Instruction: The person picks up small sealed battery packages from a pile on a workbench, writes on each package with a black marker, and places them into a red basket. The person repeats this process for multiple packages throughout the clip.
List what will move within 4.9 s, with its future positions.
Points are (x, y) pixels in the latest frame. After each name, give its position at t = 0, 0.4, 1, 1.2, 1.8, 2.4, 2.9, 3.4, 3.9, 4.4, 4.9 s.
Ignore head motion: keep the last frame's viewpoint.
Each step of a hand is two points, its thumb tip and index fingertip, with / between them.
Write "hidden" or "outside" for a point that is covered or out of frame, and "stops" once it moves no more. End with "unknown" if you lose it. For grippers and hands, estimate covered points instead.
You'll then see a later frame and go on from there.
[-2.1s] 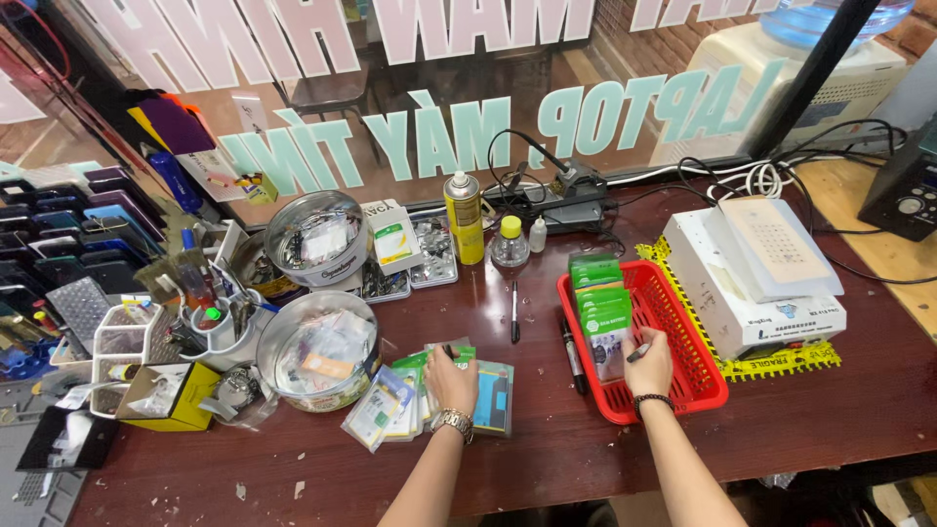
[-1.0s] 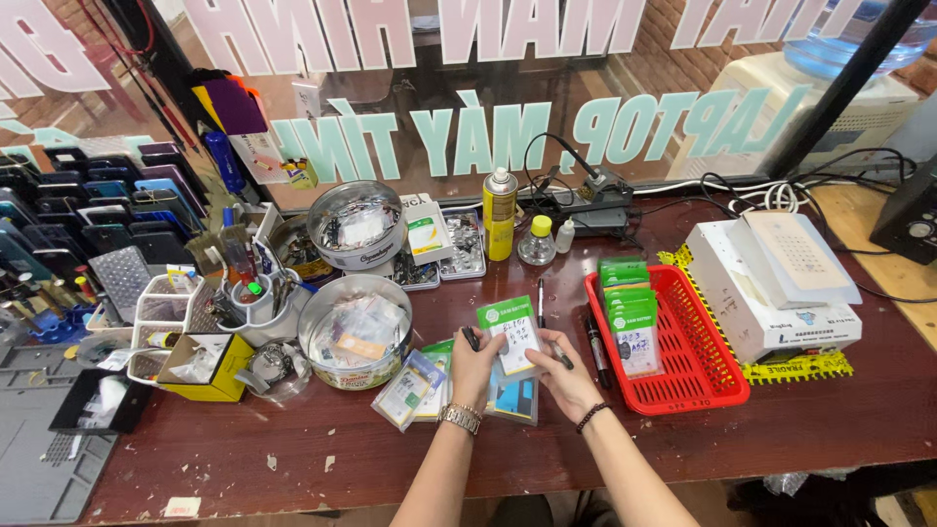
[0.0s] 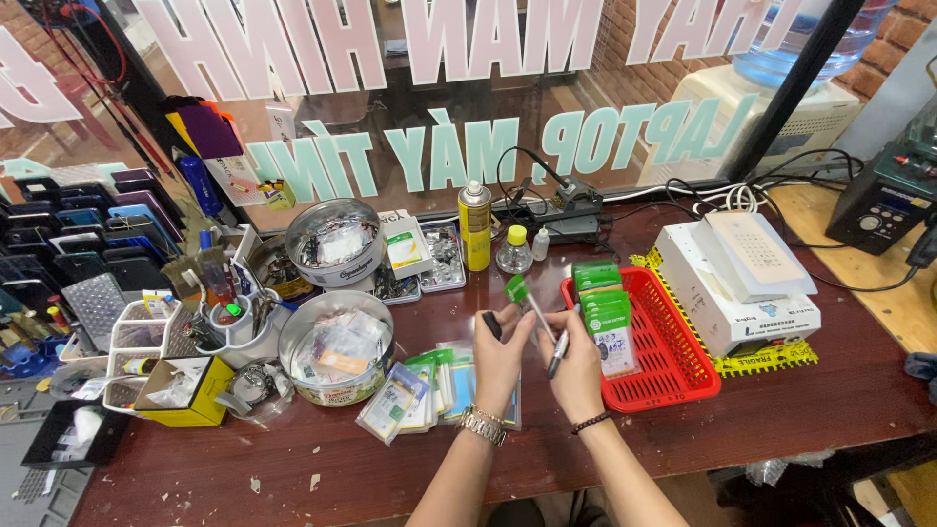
black marker pen: (558, 353) (616, 349) (604, 313) (603, 316) (605, 313) (606, 313) (609, 316) (599, 320) (603, 319) (556, 370) (614, 352)
green and white battery package: (527, 305) (527, 318) (546, 326) (547, 326) (545, 324) (547, 326) (546, 326) (545, 328) (548, 328) (532, 315) (558, 308)
left hand: (527, 316)/(506, 319) (514, 324)/(495, 320) (539, 330)/(519, 323) (541, 330)/(521, 323) (539, 327)/(519, 322) (540, 330)/(519, 324) (539, 329)/(518, 324) (538, 330)/(519, 325) (540, 333)/(520, 328) (526, 319)/(512, 318) (532, 322)/(511, 318)
right hand: (540, 332)/(547, 324) (592, 319)/(577, 299) (556, 312)/(560, 310) (558, 312)/(560, 309) (558, 308)/(560, 307) (561, 307)/(562, 306) (561, 310)/(563, 308) (554, 316)/(556, 313) (558, 314)/(560, 312) (529, 364)/(550, 329) (585, 327)/(577, 323)

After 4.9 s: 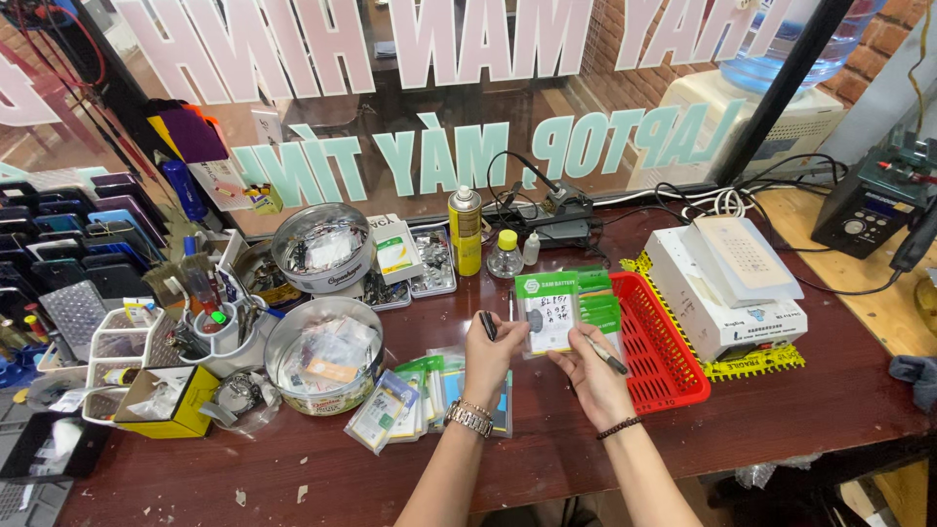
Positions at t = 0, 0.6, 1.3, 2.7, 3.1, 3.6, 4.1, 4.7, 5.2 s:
black marker pen: (605, 356) (600, 355) (633, 375) (538, 362) (571, 339) (577, 342) (579, 344) stops
black marker cap: (488, 325) (485, 331) (514, 361) (483, 334) (474, 324) (477, 321) stops
green and white battery package: (548, 313) (546, 321) (601, 360) (610, 346) stops
green and white battery package: (499, 404) (499, 404) (499, 404) (509, 320) (512, 330) (516, 329) (518, 329) (524, 330) (526, 329)
left hand: (523, 326)/(502, 322) (519, 331)/(499, 328) (544, 362)/(527, 358) (518, 327)/(497, 326) (500, 322)/(501, 307) stops
right hand: (575, 331)/(568, 326) (570, 341)/(564, 333) (612, 360)/(616, 352) (523, 345)/(531, 330) (544, 330)/(541, 315) (550, 332)/(547, 322) stops

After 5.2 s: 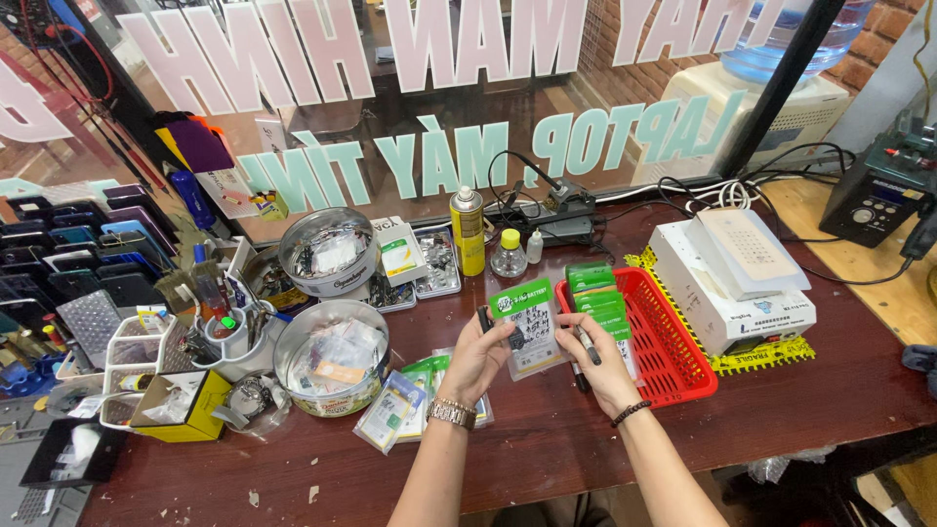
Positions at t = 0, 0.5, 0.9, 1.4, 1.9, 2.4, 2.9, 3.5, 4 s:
black marker pen: (587, 346) (591, 351) (590, 351) (592, 354) (594, 355) (598, 356) stops
black marker cap: (485, 318) (485, 315) (486, 316) (482, 315) (486, 309) (485, 308) (487, 317) (500, 321) (503, 324)
green and white battery package: (529, 328) (529, 326) (530, 326) (526, 327) (533, 320) (536, 320) (542, 315) (550, 315) (552, 316)
left hand: (509, 323)/(508, 309) (511, 322)/(512, 304) (511, 323)/(514, 304) (505, 319)/(506, 307) (511, 311)/(498, 309) (506, 312)/(496, 310) (523, 315)/(501, 307) (535, 322)/(517, 322) (536, 324)/(518, 324)
right hand: (557, 333)/(552, 324) (560, 335)/(554, 336) (559, 335)/(555, 336) (559, 340)/(551, 337) (563, 339)/(558, 331) (564, 338)/(551, 328) (570, 337)/(559, 324) stops

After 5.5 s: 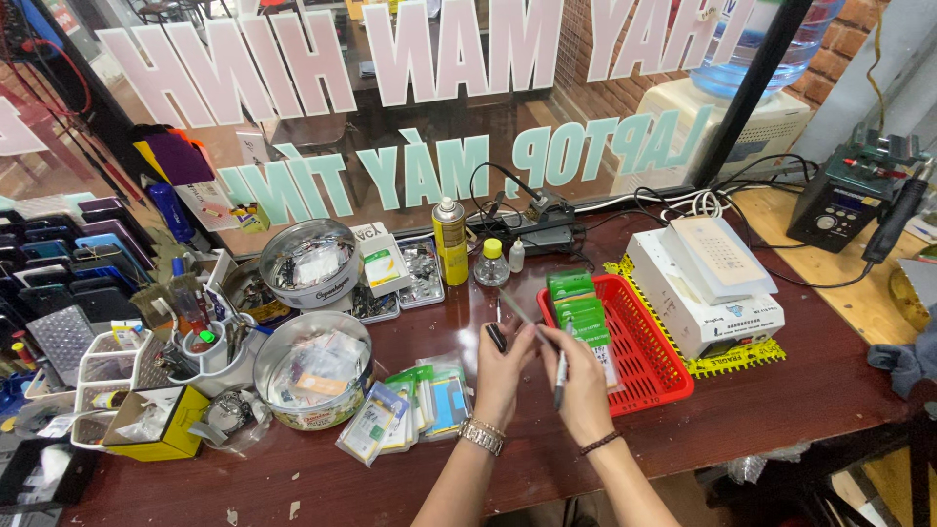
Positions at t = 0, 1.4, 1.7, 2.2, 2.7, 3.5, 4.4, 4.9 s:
black marker pen: (559, 378) (572, 343) (572, 343) (576, 365) (598, 354) (543, 378) (588, 343) (579, 342)
green and white battery package: (520, 313) (526, 351) (527, 350) (524, 343) (546, 320) (512, 321) (536, 341) (532, 342)
left hand: (525, 330)/(510, 329) (508, 338)/(517, 319) (507, 338)/(517, 321) (503, 333)/(508, 319) (519, 327)/(498, 324) (513, 325)/(502, 318) (524, 339)/(519, 326) (519, 339)/(515, 326)
right hand: (543, 348)/(545, 327) (533, 338)/(537, 337) (532, 338)/(536, 338) (540, 342)/(540, 327) (566, 336)/(560, 327) (529, 355)/(533, 329) (541, 332)/(546, 332) (534, 335)/(542, 335)

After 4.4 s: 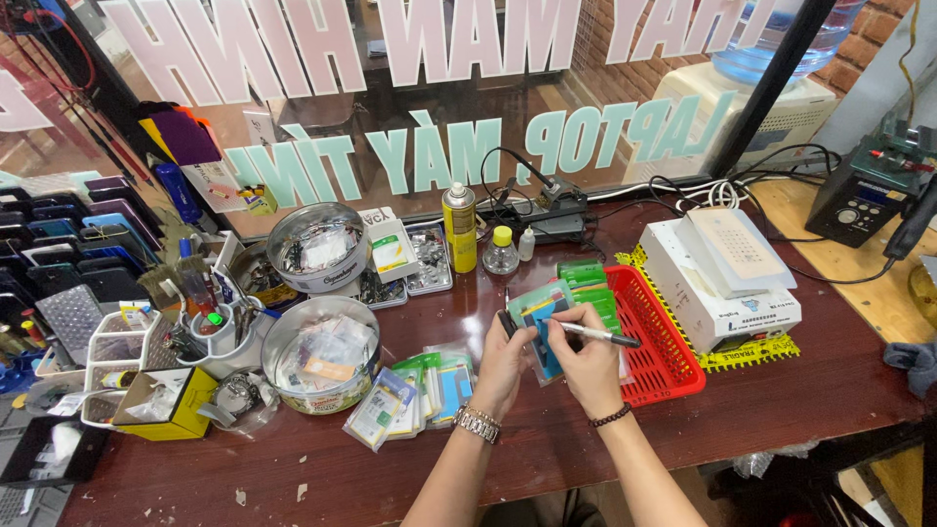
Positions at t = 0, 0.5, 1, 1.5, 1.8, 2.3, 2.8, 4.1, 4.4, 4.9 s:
black marker pen: (597, 334) (588, 333) (595, 330) (593, 328) (600, 324) (593, 327) (617, 322) (564, 335) (514, 369) (621, 362)
black marker cap: (507, 324) (502, 324) (502, 323) (501, 321) (500, 320) (498, 324) (494, 323) (465, 370) (467, 365) (472, 355)
green and white battery package: (545, 331) (540, 331) (540, 332) (539, 331) (538, 331) (537, 333) (536, 333) (605, 355) stops
green and white battery package: hidden hidden hidden hidden hidden hidden hidden (446, 372) (468, 376) (464, 373)
left hand: (532, 329)/(528, 316) (528, 329)/(523, 316) (527, 328)/(523, 314) (526, 327)/(523, 312) (526, 326)/(523, 311) (523, 328)/(520, 313) (518, 325)/(515, 310) (487, 378)/(465, 364) (491, 417)/(482, 369) (471, 393)/(468, 366)
right hand: (550, 322)/(555, 322) (543, 325)/(550, 325) (549, 321)/(555, 318) (550, 320)/(556, 320) (553, 314)/(559, 315) (550, 315)/(554, 315) (568, 307)/(569, 309) (545, 315)/(537, 309) (492, 356)/(486, 354) (594, 361)/(624, 338)

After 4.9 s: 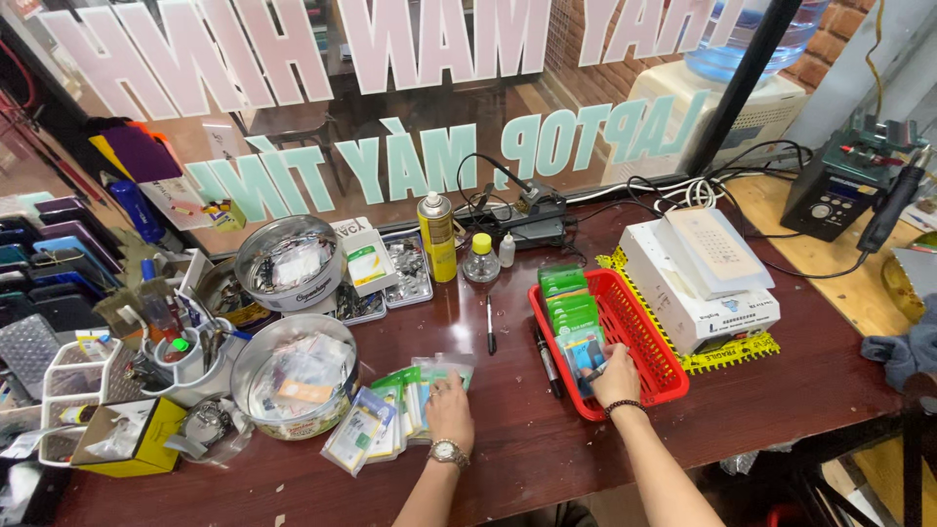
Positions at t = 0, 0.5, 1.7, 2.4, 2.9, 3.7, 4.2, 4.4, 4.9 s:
black marker pen: (605, 362) (618, 360) (583, 361) (593, 353) (609, 351) (579, 336) stops
black marker cap: (455, 362) (459, 352) (476, 325) (479, 336) (477, 331) (494, 327) stops
green and white battery package: (584, 359) (601, 340) (592, 338) hidden hidden hidden hidden hidden hidden
green and white battery package: (448, 381) (494, 362) (524, 345) (541, 325) (520, 335) (533, 345) stops
left hand: (456, 400)/(452, 374) (487, 341)/(483, 339) (491, 323)/(500, 318) (511, 332)/(494, 331) (502, 328)/(499, 311) (516, 328)/(515, 318) stops
right hand: (579, 362)/(607, 338) (596, 348)/(614, 340) (548, 353)/(544, 335) (562, 333)/(566, 319) (568, 322)/(554, 309) (536, 333)/(544, 333) (542, 327)/(548, 327) stops

